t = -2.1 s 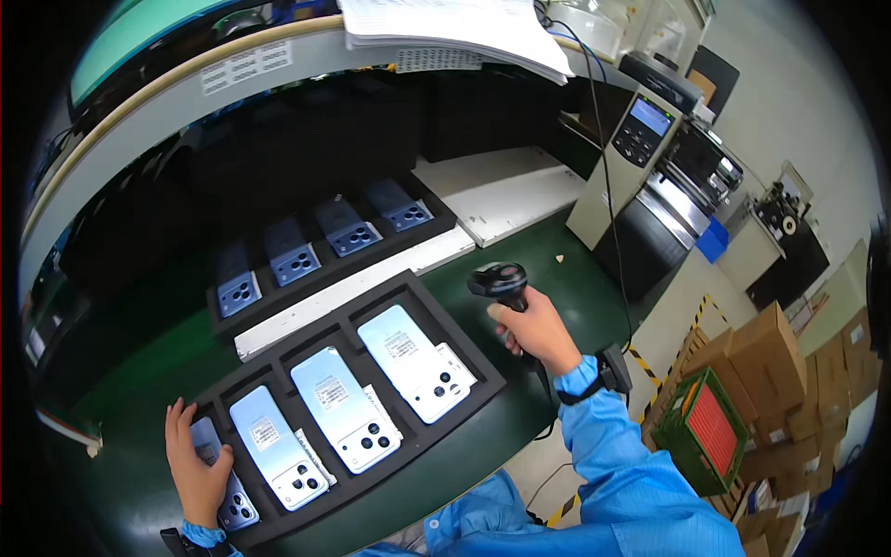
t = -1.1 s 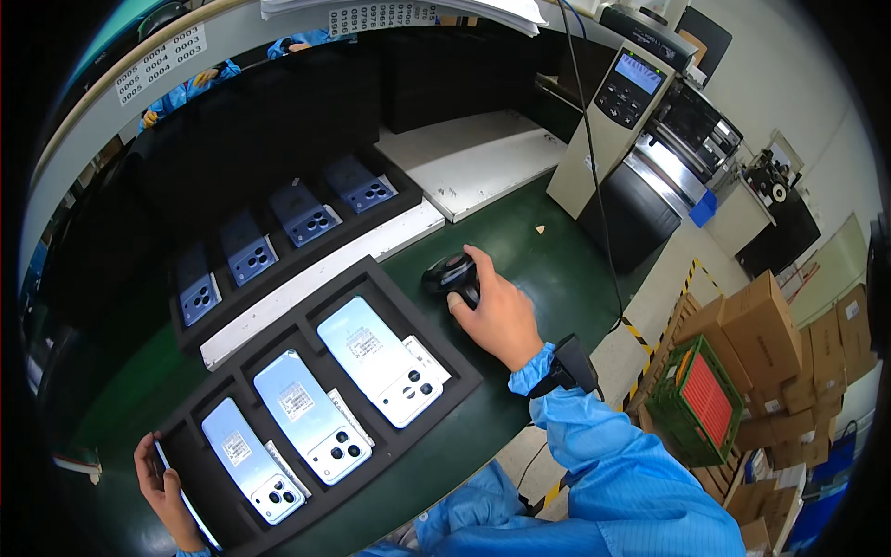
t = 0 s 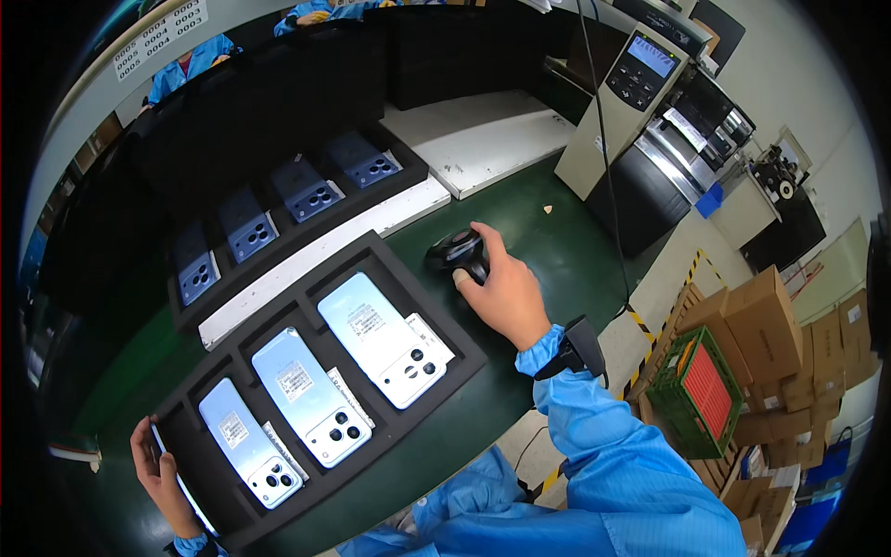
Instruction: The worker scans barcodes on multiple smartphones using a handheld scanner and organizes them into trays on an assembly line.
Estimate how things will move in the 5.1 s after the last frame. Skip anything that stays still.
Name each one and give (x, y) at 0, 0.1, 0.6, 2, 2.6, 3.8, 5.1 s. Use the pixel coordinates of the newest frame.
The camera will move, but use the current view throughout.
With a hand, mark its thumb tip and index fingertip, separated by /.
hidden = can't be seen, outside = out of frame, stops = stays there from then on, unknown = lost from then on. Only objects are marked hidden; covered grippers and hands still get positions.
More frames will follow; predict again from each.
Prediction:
black handheld barcode scanner: (464, 259) (462, 258) (463, 259) (477, 273) stops
black foam tray of phones: (315, 387) (315, 387) (315, 387) (315, 387) (315, 387) (290, 399) (284, 207)
light blue smartphone: (182, 478) (182, 479) (184, 479) (177, 461) (203, 455) (189, 250) (189, 250)
white printed label: (685, 128) (685, 128) (685, 128) (631, 169) (210, 493) (211, 249) (211, 249)
left hand: (163, 454)/(144, 420) (162, 454)/(144, 421) (164, 453)/(144, 420) (164, 448)/(150, 419) (173, 446)/(141, 408) (212, 541)/(173, 502) (209, 314)/(167, 292)
right hand: (463, 276)/(478, 227) (462, 275)/(477, 227) (463, 277)/(478, 228) (601, 174)/(591, 187) (241, 502)/(266, 497) (461, 352)/(468, 311) (405, 184)/(428, 137)

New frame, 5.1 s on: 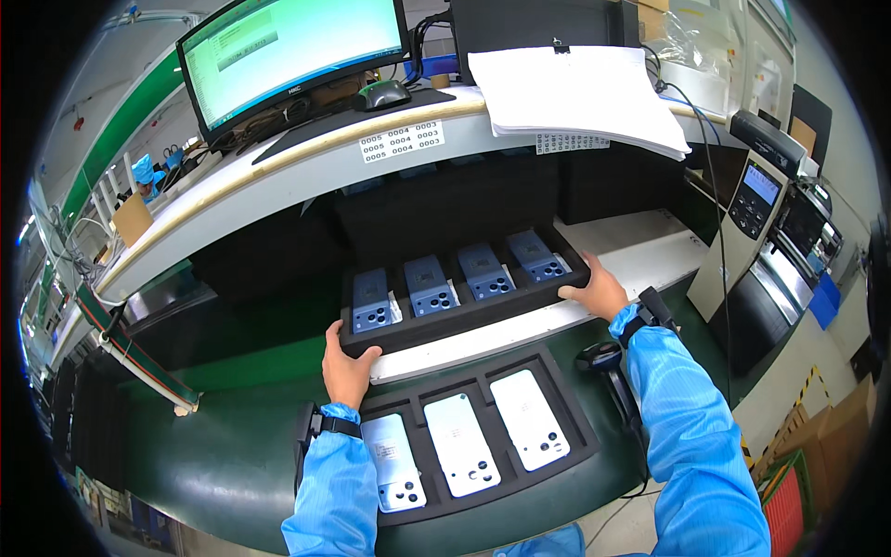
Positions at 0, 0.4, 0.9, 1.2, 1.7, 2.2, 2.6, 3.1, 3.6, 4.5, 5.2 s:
black handheld barcode scanner: (613, 376) (615, 381) (574, 418) (578, 419) (607, 350) (600, 356) (609, 348) (609, 347) (609, 350) (603, 353) (607, 373)
left hand: (376, 354)/(342, 325) (460, 371)/(456, 357) (531, 380)/(532, 360) (545, 381)/(547, 365) (555, 375)/(549, 357) (556, 378)/(548, 361) (542, 359)/(528, 356) (540, 360)/(528, 356) (539, 361)/(527, 358) (539, 365)/(527, 365) (516, 371)/(511, 374)
right hand: (564, 294)/(587, 254) (629, 348)/(628, 356) (601, 374)/(581, 419) (614, 376)/(587, 407) (609, 355)/(615, 346) (602, 353)/(609, 357) (612, 347)/(619, 347) (614, 347)/(620, 347) (611, 351)/(615, 352) (606, 356)/(611, 355) (760, 248)/(753, 249)

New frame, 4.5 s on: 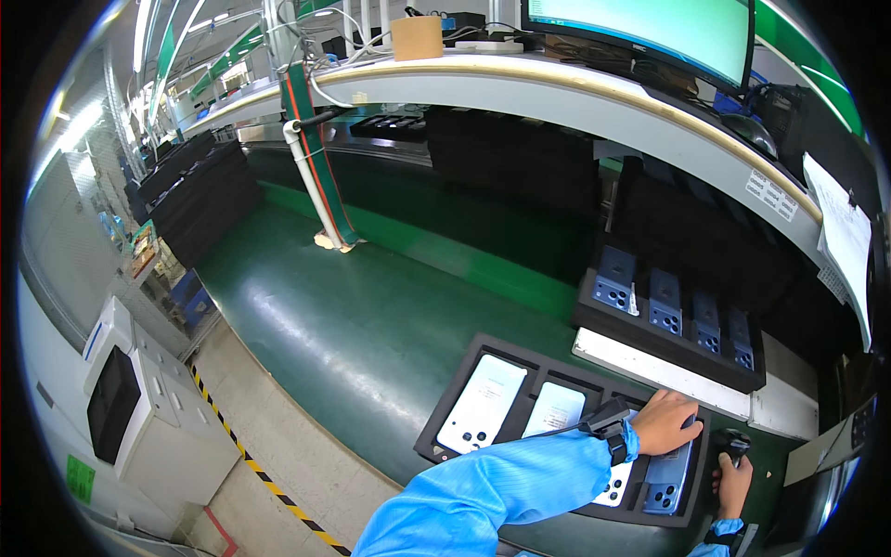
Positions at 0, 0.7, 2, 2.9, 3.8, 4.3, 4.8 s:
black handheld barcode scanner: (732, 451) (726, 468) (732, 455) (656, 479) (687, 476) (739, 457) (739, 453)
light blue smartphone: (617, 479) (617, 479) (617, 479) (617, 479) (617, 479) (616, 455) (615, 456)
left hand: (697, 427)/(685, 420) (682, 420)/(672, 418) (672, 441)/(686, 419) (632, 420)/(642, 407) (632, 427)/(645, 412) (641, 428)/(642, 410) (649, 416)/(643, 400)

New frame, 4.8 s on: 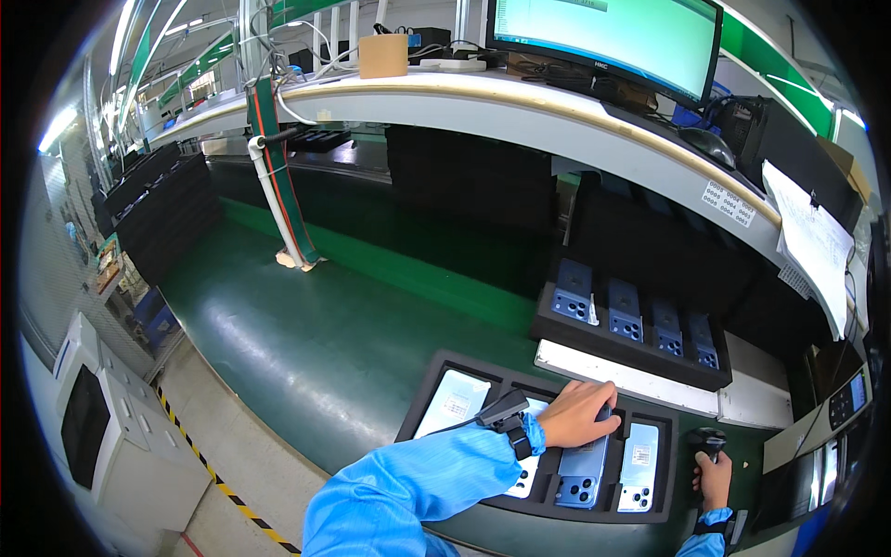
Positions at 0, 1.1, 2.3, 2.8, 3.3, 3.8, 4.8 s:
white printed label: hidden hidden (836, 456) (836, 456) (838, 454) (751, 449) (600, 480)
left hand: (614, 421)/(607, 406) (618, 422)/(604, 409) (608, 420)/(596, 402) (607, 421)/(597, 403) (609, 420)/(598, 402) (604, 420)/(593, 401) (591, 428)/(593, 409)
right hand: (699, 456)/(700, 458) (704, 458)/(705, 460) (698, 455)/(699, 460) (803, 451)/(805, 451) (839, 447)/(830, 451) (739, 465)/(731, 479) (698, 469)/(718, 456)

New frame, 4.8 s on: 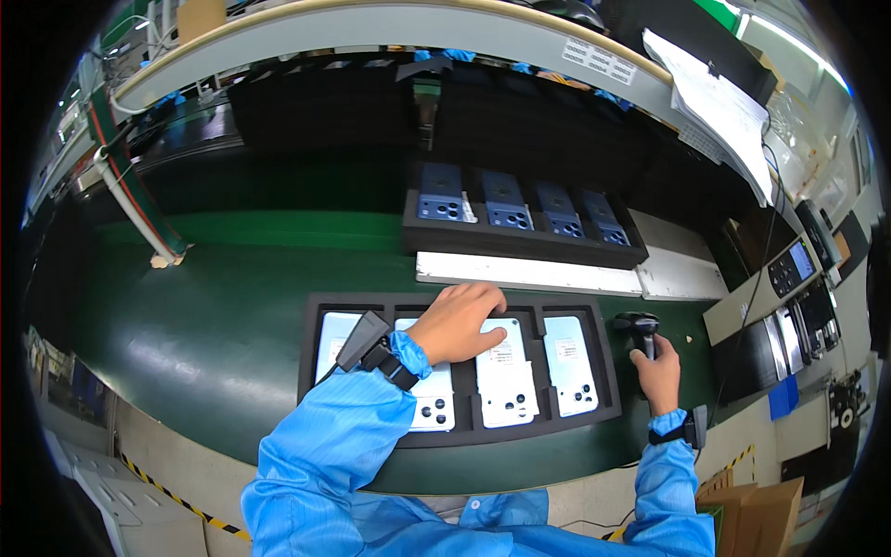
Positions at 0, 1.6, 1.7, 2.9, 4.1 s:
left hand: (500, 334)/(496, 313) (442, 338)/(430, 318) (442, 338)/(430, 318) (430, 324)/(432, 320) (416, 325)/(431, 322)
right hand: (637, 351)/(654, 334) (630, 352)/(634, 355) stops

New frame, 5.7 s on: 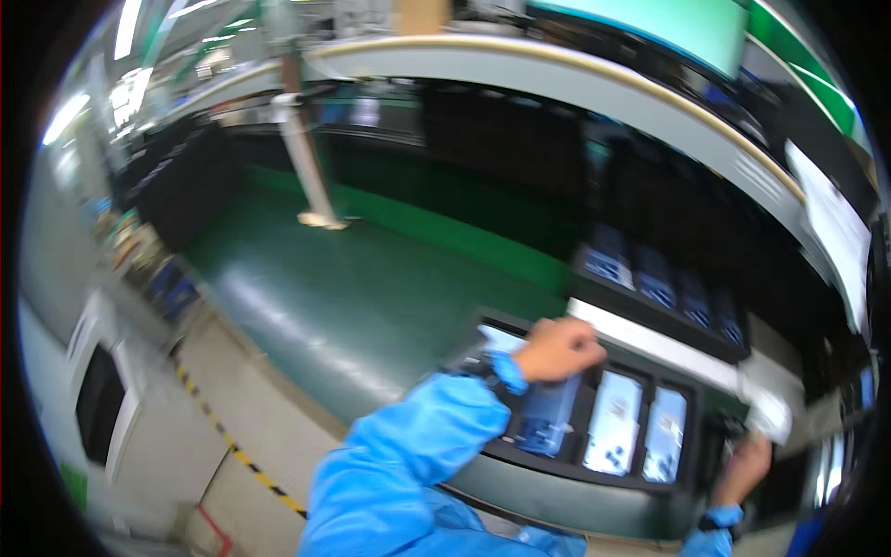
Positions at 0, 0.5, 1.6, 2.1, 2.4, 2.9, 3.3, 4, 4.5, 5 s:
black handheld barcode scanner: (720, 437) (720, 437) (531, 392) (645, 437) (738, 447) (734, 435) (733, 429) (735, 427) (735, 426) hidden
light blue smartphone: (494, 354) (494, 354) (494, 354) (494, 354) (488, 380) (496, 377) (482, 372) (476, 359) stops
white printed label: (768, 415) (578, 431) stops
left hand: (598, 353)/(587, 350) (595, 367)/(585, 360) (529, 312)/(525, 313) (524, 319)/(520, 319) (520, 341)/(516, 321) (516, 349)/(521, 319) (495, 329)/(505, 308) (487, 312)/(483, 311) (486, 309)/(481, 311) (492, 298)/(488, 310)
right hand: (755, 432)/(743, 440) (612, 439)/(616, 447) (508, 405)/(544, 358) (616, 455)/(643, 400) (728, 452)/(752, 430) (723, 444)/(745, 424) stops

